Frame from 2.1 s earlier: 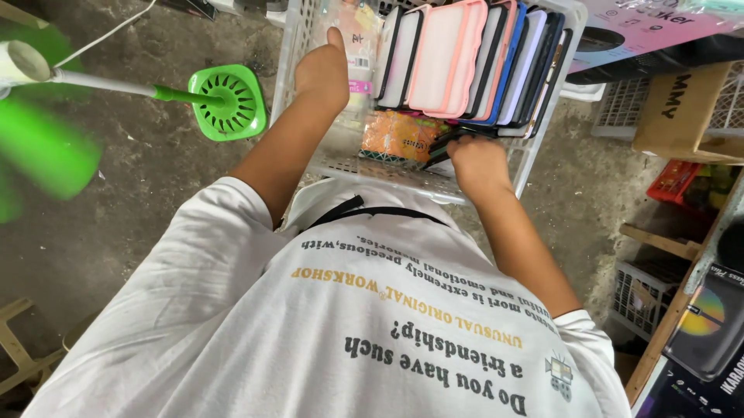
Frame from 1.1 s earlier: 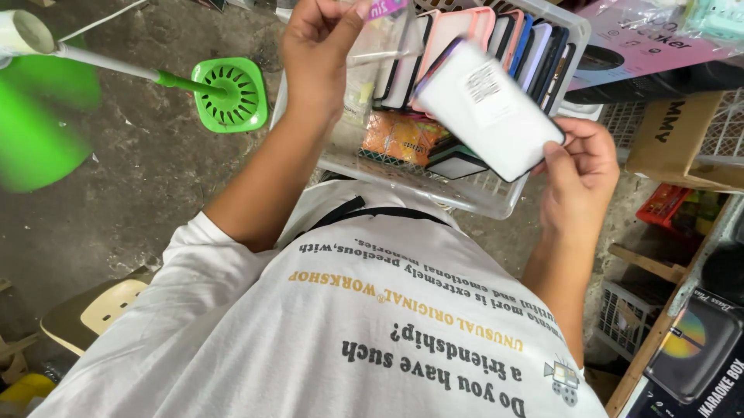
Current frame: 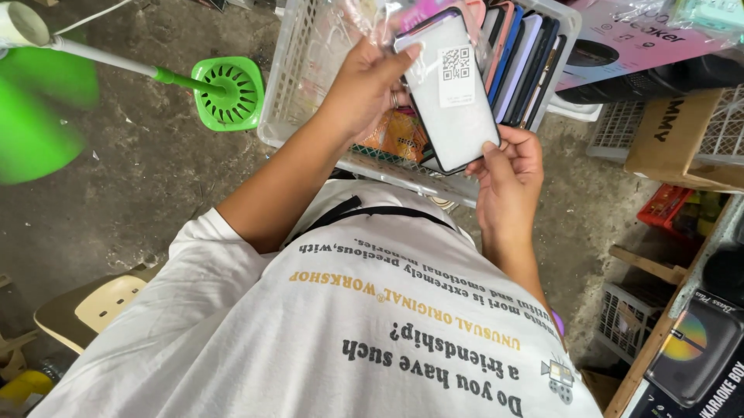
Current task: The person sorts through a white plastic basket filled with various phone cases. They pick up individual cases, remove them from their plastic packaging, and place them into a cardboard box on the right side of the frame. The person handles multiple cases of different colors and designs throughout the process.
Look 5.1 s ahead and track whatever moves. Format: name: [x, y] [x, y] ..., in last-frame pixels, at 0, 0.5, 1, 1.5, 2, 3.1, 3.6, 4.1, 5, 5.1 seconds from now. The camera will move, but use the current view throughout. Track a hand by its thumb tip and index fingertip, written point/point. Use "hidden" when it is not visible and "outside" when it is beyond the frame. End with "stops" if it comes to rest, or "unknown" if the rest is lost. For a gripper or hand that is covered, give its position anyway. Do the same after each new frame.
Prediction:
rose-patterned phone case: [449, 93] [443, 82] [431, 73] [438, 78] [445, 73] outside outside outside hidden hidden
clear plastic sleeve with pink label: [398, 21] [442, 73] [431, 73] [438, 78] [445, 73] outside outside outside hidden hidden
left hand: [410, 47]/[414, 39] [427, 70]/[439, 62] [423, 76]/[423, 50] [420, 116]/[422, 46] [424, 118]/[429, 46] outside outside outside unknown
right hand: [489, 145]/[496, 130] [467, 150]/[468, 134] [434, 148]/[468, 103] [458, 136]/[465, 133] [442, 143]/[452, 142] outside outside outside [504, 49]/[506, 39] [493, 94]/[494, 87]

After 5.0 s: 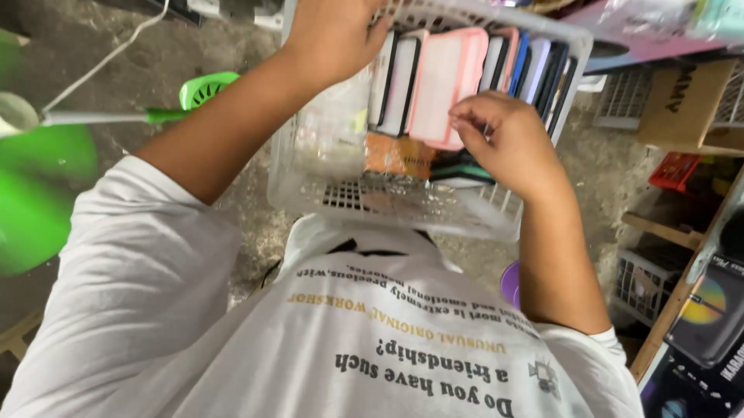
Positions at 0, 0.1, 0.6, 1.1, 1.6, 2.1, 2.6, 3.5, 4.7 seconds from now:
navy phone case with ring: hidden hidden [452, 189] [450, 188] [450, 189] [446, 185] [483, 187] [428, 168] [407, 150]
clear plastic sleeve with white print and yellow label: hidden hidden [337, 89] [350, 113] [347, 116] [343, 113] [344, 105] [327, 98] [414, 157]
right hand: [462, 126]/[463, 116] [457, 163]/[457, 155] [469, 200]/[472, 177] [474, 188]/[467, 174] [472, 188]/[469, 176] [469, 196]/[473, 185] [515, 213]/[529, 203] [474, 215]/[470, 212] [418, 237]/[479, 180]

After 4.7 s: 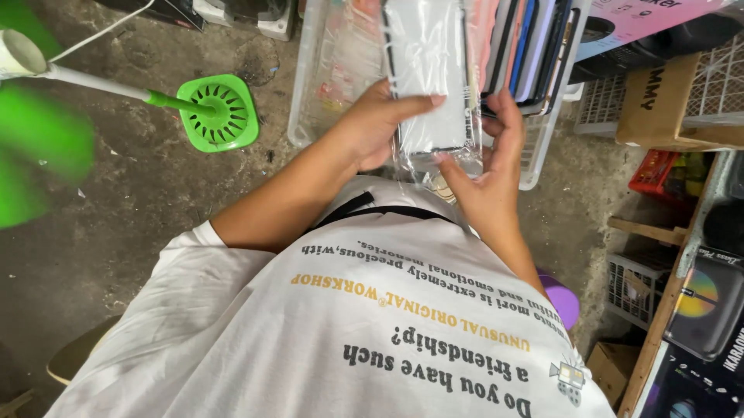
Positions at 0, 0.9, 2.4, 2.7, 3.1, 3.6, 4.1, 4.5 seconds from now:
navy phone case with ring: [427, 72] [437, 87] outside outside outside outside outside hidden
clear plastic sleeve with white print and yellow label: [432, 84] [437, 87] outside outside outside outside outside hidden
left hand: [433, 97]/[439, 81] [447, 134]/[456, 98] outside outside outside outside outside [358, 53]/[348, 20]
right hand: [436, 163]/[496, 98] [482, 126]/[487, 127] outside outside outside outside outside [512, 64]/[506, 59]

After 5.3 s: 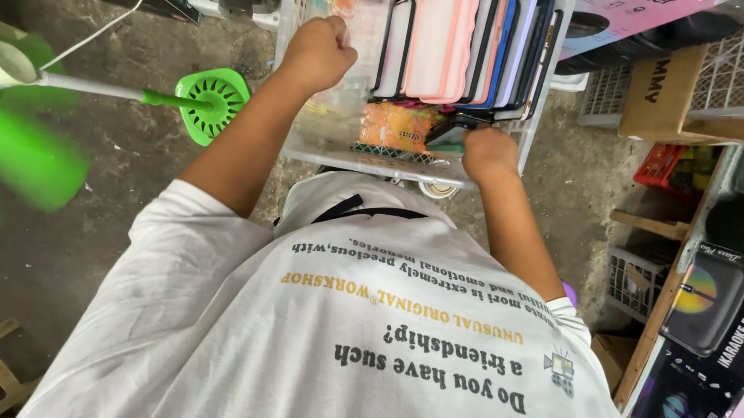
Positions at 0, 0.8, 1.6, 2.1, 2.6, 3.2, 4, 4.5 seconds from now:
green phone case: [451, 142] [469, 83] [451, 95] [430, 101] [424, 100] [426, 76] [434, 77] [423, 81]
clear plastic sleeve with orange header: [349, 58] [330, 11] [317, 14] [326, 17] [369, 18] [426, 69] [434, 73] [420, 73]
left hand: [343, 54]/[339, 49] [357, 30]/[348, 10] [337, 20]/[352, 0] [356, 28]/[371, 11] [395, 46]/[410, 32] [432, 99]/[441, 87] [431, 146]/[448, 109] [430, 125]/[435, 101]
right hand: [476, 151]/[469, 144] [502, 146]/[504, 141] [477, 151]/[473, 143] [462, 154]/[459, 144] [451, 154]/[449, 146] [449, 147]/[477, 107] [468, 140]/[475, 140] [418, 170]/[448, 134]

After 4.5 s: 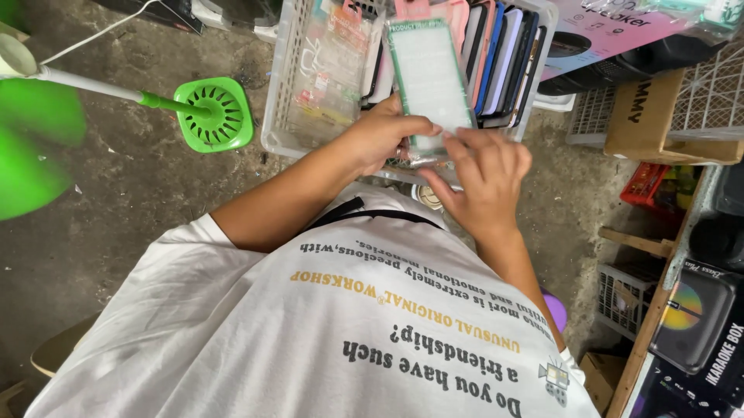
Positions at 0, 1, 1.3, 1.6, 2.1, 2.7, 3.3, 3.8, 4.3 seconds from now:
green phone case: [430, 88] [490, 53] [519, 42] outside outside outside outside outside outside
clear plastic sleeve with orange header: [428, 81] [482, 34] [510, 24] outside outside outside outside outside outside
stack of packaged cases with mint floral case: [703, 12] [703, 12] [703, 12] [703, 12] [703, 12] [703, 12] outside outside outside
left hand: [435, 131]/[439, 109] [473, 119]/[479, 98] [499, 114]/[505, 86] [450, 84]/[460, 58] [409, 77]/[417, 57] [410, 80]/[414, 65] [417, 80]/[421, 67] [420, 82]/[423, 72] [422, 83]/[425, 73]
right hand: [424, 172]/[455, 137] [509, 126]/[509, 110] [528, 119]/[533, 101] [698, 28]/[684, 22] [697, 1]/[689, 2] outside outside outside outside

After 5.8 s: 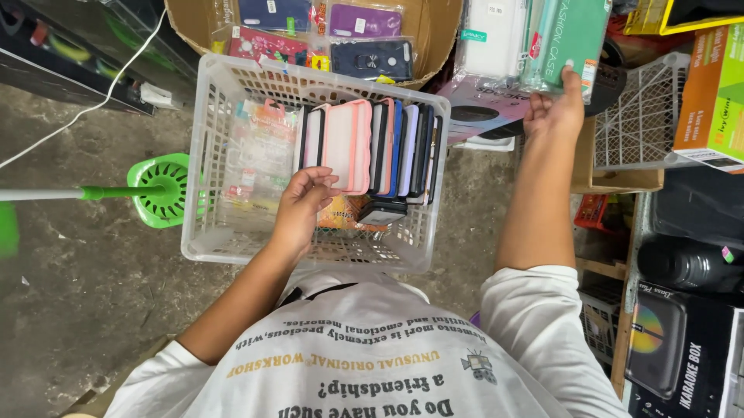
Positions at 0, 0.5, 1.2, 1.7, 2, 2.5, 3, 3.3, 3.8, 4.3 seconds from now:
green phone case: [570, 42] [577, 58] hidden hidden hidden hidden hidden hidden hidden hidden
clear plastic sleeve with orange header: [570, 42] [577, 58] hidden hidden hidden hidden hidden hidden hidden hidden
stack of packaged cases with mint floral case: [544, 52] [550, 69] hidden hidden hidden hidden hidden hidden hidden hidden
black phone case with barcode sticker: [382, 214] [382, 214] [382, 214] [377, 222] [378, 219] [364, 224] [352, 197] [341, 182] [381, 183] [336, 190]
clear plastic sleeve with red header: hidden hidden [265, 171] [265, 171] [269, 169] [265, 159] [254, 170] [238, 170] [225, 177] [203, 164]
left hand: [323, 187]/[328, 172] [308, 181]/[309, 165] [270, 186]/[262, 162] [280, 197]/[263, 176] [280, 190]/[265, 176] [263, 187]/[263, 177] [264, 173]/[251, 150] [277, 178]/[271, 166] [263, 168]/[253, 153] [236, 154]/[231, 141]
right hand: [573, 64]/[556, 73] [598, 68]/[573, 85] [382, 246]/[382, 233] [399, 227]/[394, 218] [396, 225]/[392, 217] [383, 235]/[383, 229] [379, 238]/[383, 205] [367, 235]/[379, 201] [389, 239]/[405, 208] [358, 239]/[367, 205]

